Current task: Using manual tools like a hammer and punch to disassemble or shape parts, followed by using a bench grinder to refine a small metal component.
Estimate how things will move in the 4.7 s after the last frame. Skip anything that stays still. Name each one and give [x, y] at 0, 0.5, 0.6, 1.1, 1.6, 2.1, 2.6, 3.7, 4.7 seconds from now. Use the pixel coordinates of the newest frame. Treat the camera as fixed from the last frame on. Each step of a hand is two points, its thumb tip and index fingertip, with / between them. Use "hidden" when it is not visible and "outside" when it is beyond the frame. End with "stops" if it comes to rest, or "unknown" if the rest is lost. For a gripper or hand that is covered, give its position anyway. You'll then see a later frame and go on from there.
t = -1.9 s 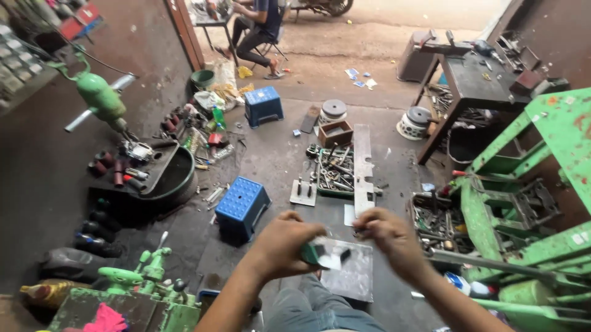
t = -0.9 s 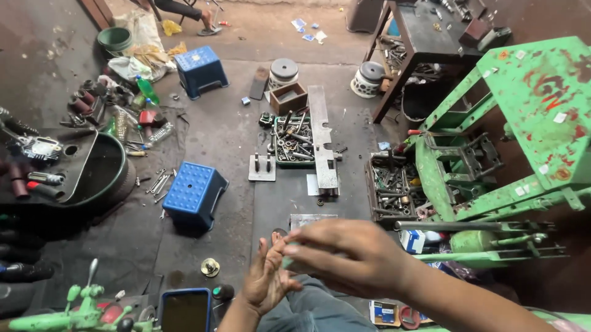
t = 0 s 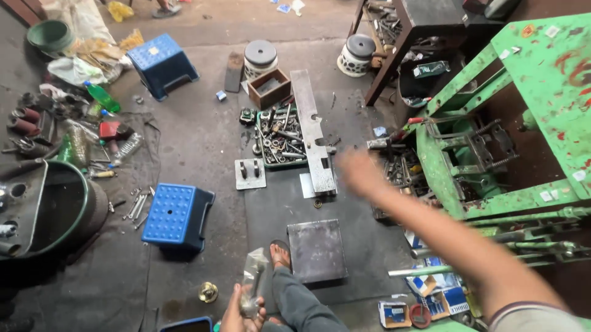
clear plastic bag: [253, 275] [296, 318] outside outside outside outside outside outside outside
steel connecting rod: [250, 293] outside outside outside outside outside outside outside outside
left hand: [237, 287]/[252, 288] outside/[297, 320] outside outside outside outside outside outside outside
right hand: [347, 171]/[339, 156] [302, 325]/[290, 312] outside outside outside outside outside outside outside

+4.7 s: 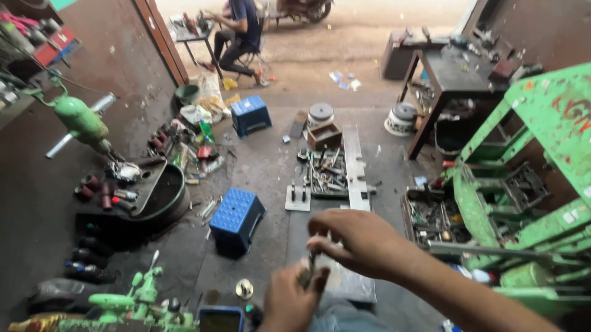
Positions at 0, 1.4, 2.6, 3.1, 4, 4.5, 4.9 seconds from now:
clear plastic bag: [309, 267] [318, 200] [311, 140] [313, 144] [363, 125] [363, 125] hidden
steel connecting rod: [307, 275] [301, 207] [314, 162] [313, 177] [280, 216] [264, 174] [224, 196]
left hand: [327, 266]/[314, 277] [311, 202]/[308, 213] [302, 165]/[318, 165] [309, 169]/[323, 171] [283, 211]/[287, 218] [260, 173]/[267, 175] [225, 189]/[227, 190]
right hand: [316, 231]/[322, 222] [324, 181]/[336, 195] [324, 165]/[315, 166] [328, 178]/[324, 173] [336, 197]/[330, 203] [265, 170]/[257, 171] [224, 191]/[218, 196]

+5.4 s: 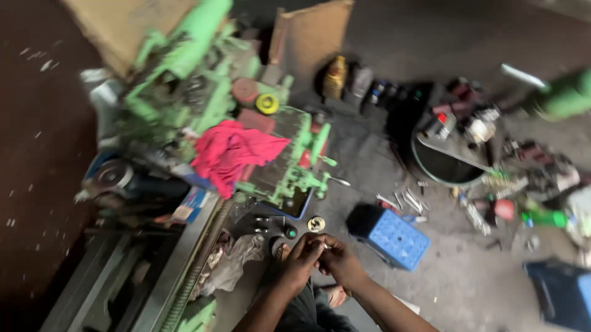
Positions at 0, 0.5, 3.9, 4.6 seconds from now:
steel connecting rod: [320, 247] [268, 195] [276, 168] [276, 168]
left hand: [320, 244]/[323, 242] [269, 192]/[272, 201] [415, 318]/[418, 327] [358, 223]/[356, 222]
right hand: [319, 249]/[311, 244] [315, 154]/[311, 150] [508, 176]/[506, 173] [433, 168]/[439, 166]

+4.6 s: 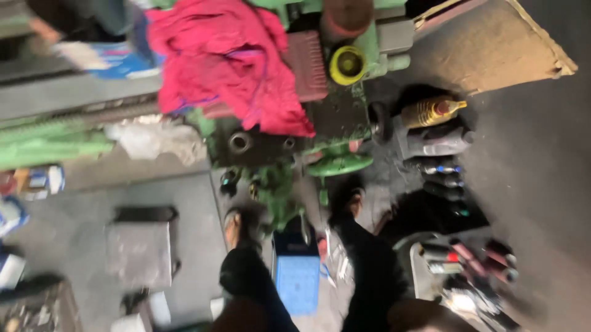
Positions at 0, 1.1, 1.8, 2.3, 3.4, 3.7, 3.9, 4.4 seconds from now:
small steel pin: hidden [272, 186] [283, 199] [297, 208] [282, 167] [286, 169] [291, 175] [294, 166]
green lathe crank with steel handle: [300, 207] [300, 207] [293, 210] [276, 218] [257, 158] stops
left hand: [276, 258]/[276, 254] [273, 186]/[276, 189] [289, 201]/[285, 202] [299, 210]/[299, 204] [289, 172]/[285, 168] [289, 166]/[287, 168] [291, 171]/[292, 172] [292, 166]/[294, 165]
right hand: [387, 308]/[392, 311] [332, 202]/[325, 192] [334, 253]/[316, 239] [230, 299]/[230, 286] [305, 177]/[306, 168] [300, 180]/[298, 173] [295, 178]/[290, 172] [297, 168]/[296, 162]

